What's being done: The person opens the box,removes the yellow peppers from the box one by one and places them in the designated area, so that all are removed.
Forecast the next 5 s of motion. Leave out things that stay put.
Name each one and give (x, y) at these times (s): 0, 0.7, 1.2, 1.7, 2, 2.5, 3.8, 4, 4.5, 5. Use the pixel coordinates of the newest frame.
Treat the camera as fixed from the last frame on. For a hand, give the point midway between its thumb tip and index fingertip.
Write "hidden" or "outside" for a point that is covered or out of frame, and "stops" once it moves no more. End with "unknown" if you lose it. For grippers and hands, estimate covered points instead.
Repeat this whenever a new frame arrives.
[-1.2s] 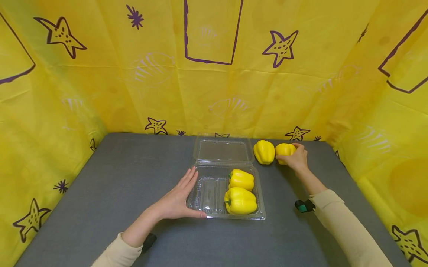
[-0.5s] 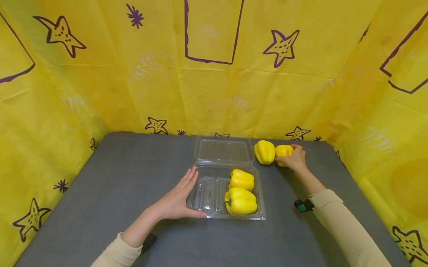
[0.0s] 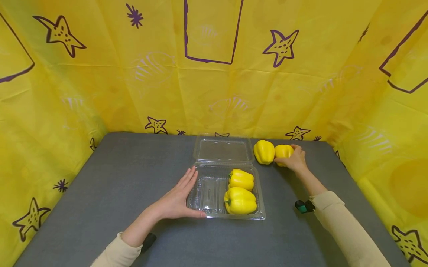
right hand: (284, 153) (288, 151) (271, 155) (250, 172) (242, 184) (238, 198) (234, 203) (234, 203) (235, 202) (237, 199)

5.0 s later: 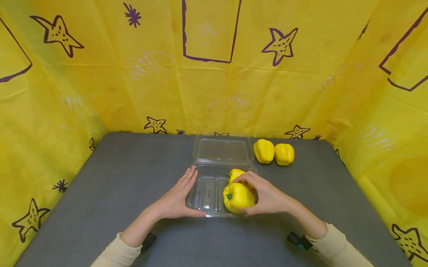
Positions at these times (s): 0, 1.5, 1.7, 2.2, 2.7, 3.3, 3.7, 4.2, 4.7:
yellow bell pepper: (239, 198) (255, 170) (258, 167) (273, 160) (289, 154) (310, 149) (317, 147) (311, 150) (307, 154)
right hand: (236, 199) (259, 166) (264, 163) (279, 156) (296, 151) (318, 147) (326, 144) (317, 144) (312, 148)

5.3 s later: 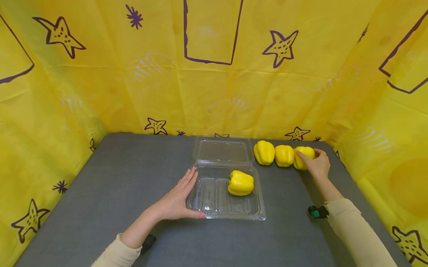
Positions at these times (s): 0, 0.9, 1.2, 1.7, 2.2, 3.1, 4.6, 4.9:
right hand: (308, 151) (307, 150) (308, 151) (305, 147) (284, 150) (245, 171) (232, 186) (231, 186)

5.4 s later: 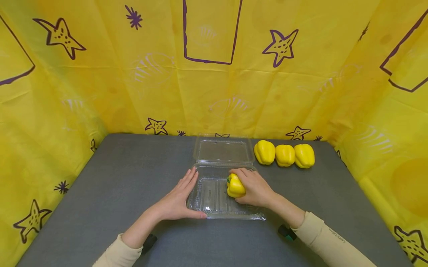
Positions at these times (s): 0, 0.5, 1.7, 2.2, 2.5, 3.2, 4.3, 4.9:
yellow bell pepper: (239, 185) (238, 185) (251, 173) (267, 169) (276, 167) (305, 161) (332, 157) (331, 159)
right hand: (230, 187) (229, 187) (244, 173) (262, 168) (271, 167) (302, 159) (330, 155) (333, 157)

